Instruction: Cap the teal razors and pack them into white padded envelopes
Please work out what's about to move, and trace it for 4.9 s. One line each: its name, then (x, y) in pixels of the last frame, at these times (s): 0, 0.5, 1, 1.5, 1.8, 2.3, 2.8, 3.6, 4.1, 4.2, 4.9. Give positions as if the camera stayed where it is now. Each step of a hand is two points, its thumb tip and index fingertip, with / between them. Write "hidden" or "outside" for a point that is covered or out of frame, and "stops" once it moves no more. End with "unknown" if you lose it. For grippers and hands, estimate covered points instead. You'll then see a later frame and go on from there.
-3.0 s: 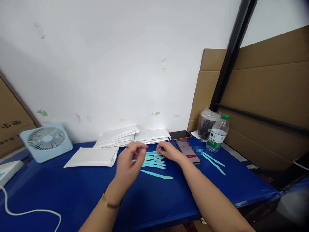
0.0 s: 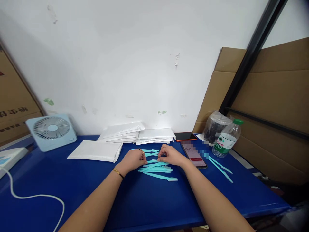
teal razor: (161, 177) (161, 177) (161, 177) (161, 177) (161, 177) (161, 177) (161, 177) (161, 177) (161, 177) (161, 177) (154, 166)
left hand: (146, 162)/(144, 163) (152, 158)/(149, 156) (144, 155)/(143, 154) (150, 159)/(152, 155) (152, 159)/(151, 160) (155, 172)/(152, 168) (150, 160)/(147, 160) (148, 158)/(146, 156) (151, 166)/(149, 165) (148, 160)/(145, 161) (149, 167)/(147, 165)
right hand: (159, 160)/(160, 159) (166, 156)/(166, 155) (169, 154)/(170, 153) (167, 167)/(166, 164) (165, 159)/(165, 158) (169, 172)/(170, 168) (166, 161)/(167, 161) (168, 157)/(169, 155) (168, 169)/(169, 167) (169, 162)/(169, 161) (173, 171)/(173, 167)

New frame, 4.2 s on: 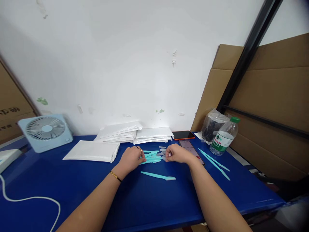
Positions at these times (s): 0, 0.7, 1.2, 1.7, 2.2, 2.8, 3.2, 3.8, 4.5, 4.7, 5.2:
bunch of teal razors: (153, 157) (153, 157) (154, 163) (147, 169) stops
teal razor: (158, 176) (152, 165) (153, 169) (151, 180) stops
left hand: (145, 159)/(143, 160) (147, 166)/(145, 164) (154, 180)/(155, 159) (144, 153)/(145, 151) (141, 149)/(141, 152) (143, 149)/(143, 151) (149, 158)/(146, 157) (147, 154)/(145, 156) (148, 157)/(147, 152) (148, 162)/(146, 161) (147, 155)/(145, 155)
right hand: (167, 161)/(167, 160) (171, 169)/(171, 165) (162, 161)/(162, 159) (165, 149)/(163, 149) (163, 147)/(161, 148) (158, 149)/(157, 148) (161, 155)/(161, 155) (160, 151)/(160, 152) (163, 151)/(161, 152) (172, 164)/(170, 161) (165, 154)/(163, 154)

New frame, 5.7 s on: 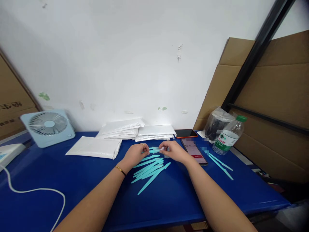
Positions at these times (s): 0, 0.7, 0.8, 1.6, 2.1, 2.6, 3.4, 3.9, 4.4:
left hand: (149, 153)/(148, 152) (149, 156)/(148, 157) (149, 156)/(148, 157) (151, 153)/(149, 152) (146, 156)/(145, 158) (148, 154)/(148, 155) (151, 160)/(150, 162) (151, 156)/(149, 158) (151, 166)/(149, 164)
right hand: (162, 151)/(160, 150) (163, 154)/(163, 154) (163, 154)/(164, 155) (162, 149)/(161, 149) (166, 151)/(165, 153) (160, 153)/(159, 155) (168, 154)/(169, 152) (164, 158)/(164, 156) (180, 158)/(181, 155)

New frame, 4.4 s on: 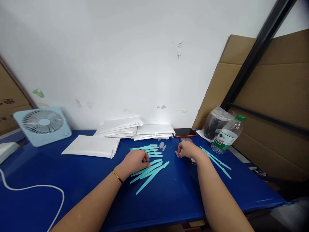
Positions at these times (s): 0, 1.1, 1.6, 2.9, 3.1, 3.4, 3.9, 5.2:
left hand: (149, 165)/(147, 163) (145, 156)/(145, 156) (147, 157)/(146, 158) (143, 152)/(143, 153) (142, 150)/(142, 152) (143, 150)/(143, 152) (144, 151)/(144, 152) (147, 155)/(144, 157)
right hand: (178, 156)/(179, 154) (163, 156)/(163, 156) (160, 152)/(159, 152) (168, 145)/(168, 146) (165, 147)/(164, 147) (161, 150)/(161, 149) (162, 146)/(161, 145) (162, 151)/(161, 152)

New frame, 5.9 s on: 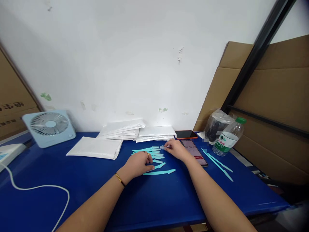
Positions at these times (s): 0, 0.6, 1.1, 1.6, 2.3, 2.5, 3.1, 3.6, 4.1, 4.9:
bunch of teal razors: (154, 155) (154, 155) (154, 155) (154, 155) (154, 155) (154, 155) (154, 155) (152, 157) (155, 151) (169, 193)
teal razor: (159, 173) (159, 173) (159, 173) (159, 173) (150, 149) (149, 151) (151, 152) hidden hidden hidden
clear razor cap: hidden hidden hidden (163, 146) (166, 140) (162, 145) (157, 151) hidden hidden hidden
left hand: (154, 167)/(151, 164) (146, 149)/(145, 157) (145, 150)/(142, 158) (151, 155)/(151, 153) (147, 149)/(146, 155) (145, 147)/(142, 156) (148, 148)/(146, 155) (145, 162)/(148, 155) (158, 154)/(157, 153) (171, 211)/(168, 183)
right hand: (167, 148)/(165, 148) (168, 150)/(168, 150) (164, 148)/(163, 151) (168, 144)/(165, 143) (170, 143)/(168, 142) (166, 146)/(164, 145) (160, 152)/(160, 151) (157, 162)/(152, 152) (154, 155)/(150, 141) (160, 173)/(159, 174)

